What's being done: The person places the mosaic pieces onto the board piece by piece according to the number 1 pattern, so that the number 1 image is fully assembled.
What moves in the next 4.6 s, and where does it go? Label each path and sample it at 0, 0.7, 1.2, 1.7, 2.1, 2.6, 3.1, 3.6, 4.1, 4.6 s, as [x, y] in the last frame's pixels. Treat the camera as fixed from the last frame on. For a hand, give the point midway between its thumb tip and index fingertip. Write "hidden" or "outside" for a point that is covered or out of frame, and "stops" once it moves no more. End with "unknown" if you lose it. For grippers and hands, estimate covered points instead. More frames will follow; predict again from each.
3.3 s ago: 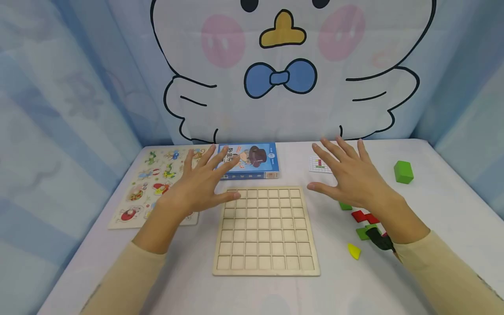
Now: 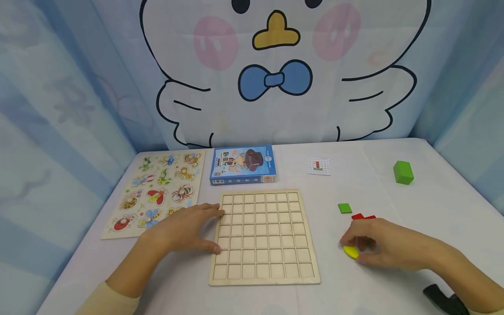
yellow mosaic piece: [351, 251] [332, 223] [315, 211] [294, 201] [278, 199] [266, 195] [252, 199] [245, 208] [246, 208] [251, 207]
right hand: [349, 253] [331, 224] [314, 213] [294, 201] [278, 200] [265, 196] [251, 200] [245, 203] [247, 206] [253, 205]

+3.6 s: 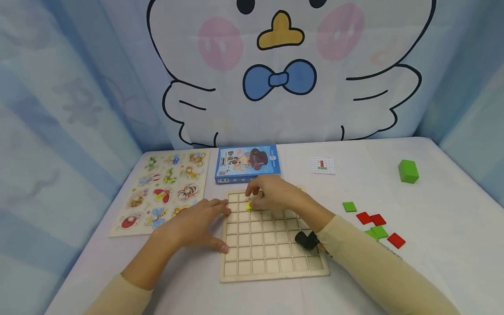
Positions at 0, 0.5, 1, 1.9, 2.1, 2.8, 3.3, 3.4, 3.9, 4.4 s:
right hand: [250, 202] [252, 205] [258, 204] [280, 191] [292, 193] [321, 200] [339, 200] [343, 200] [359, 207] [375, 216]

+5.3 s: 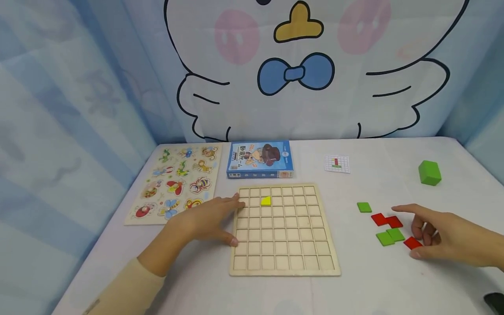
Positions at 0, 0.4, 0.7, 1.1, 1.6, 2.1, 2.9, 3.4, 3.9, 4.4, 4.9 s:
red square tile: [413, 243] [408, 237] [403, 220] [386, 200] [354, 189] [329, 180] [306, 169] [289, 174] [281, 187] [280, 195] [280, 200]
right hand: [400, 231] [405, 232] [399, 221] [382, 205] [354, 194] [329, 183] [307, 172] [290, 178] [281, 186] [277, 192] [280, 195]

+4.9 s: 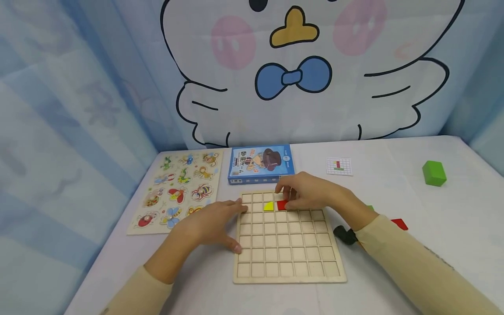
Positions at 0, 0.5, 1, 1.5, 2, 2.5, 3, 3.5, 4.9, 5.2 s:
right hand: [282, 200] [283, 200] [293, 197] [312, 191] [340, 186] [361, 191] [375, 195] [387, 199] [389, 216] [391, 217]

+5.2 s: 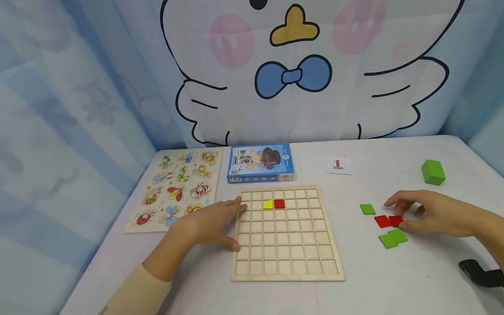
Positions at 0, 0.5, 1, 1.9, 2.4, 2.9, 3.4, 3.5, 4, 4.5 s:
red square tile: [395, 220] [392, 206] [375, 193] [339, 186] [322, 187] [305, 192] [289, 200] [288, 199] [284, 200] [278, 204]
right hand: [390, 216] [389, 207] [373, 196] [338, 188] [321, 189] [304, 194] [289, 199] [287, 199] [283, 201] [277, 203]

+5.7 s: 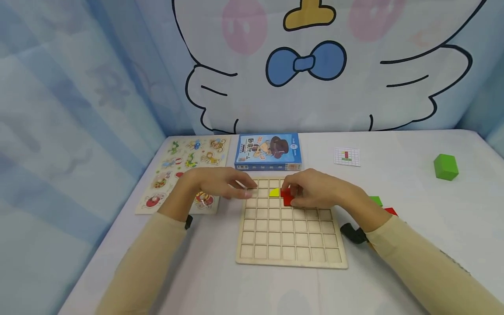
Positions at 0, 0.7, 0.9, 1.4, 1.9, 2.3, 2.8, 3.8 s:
left hand: [255, 192] [252, 200] [251, 201] stops
right hand: [288, 198] [287, 200] [287, 201] [294, 201] [307, 192] [328, 188] [355, 194] [380, 204]

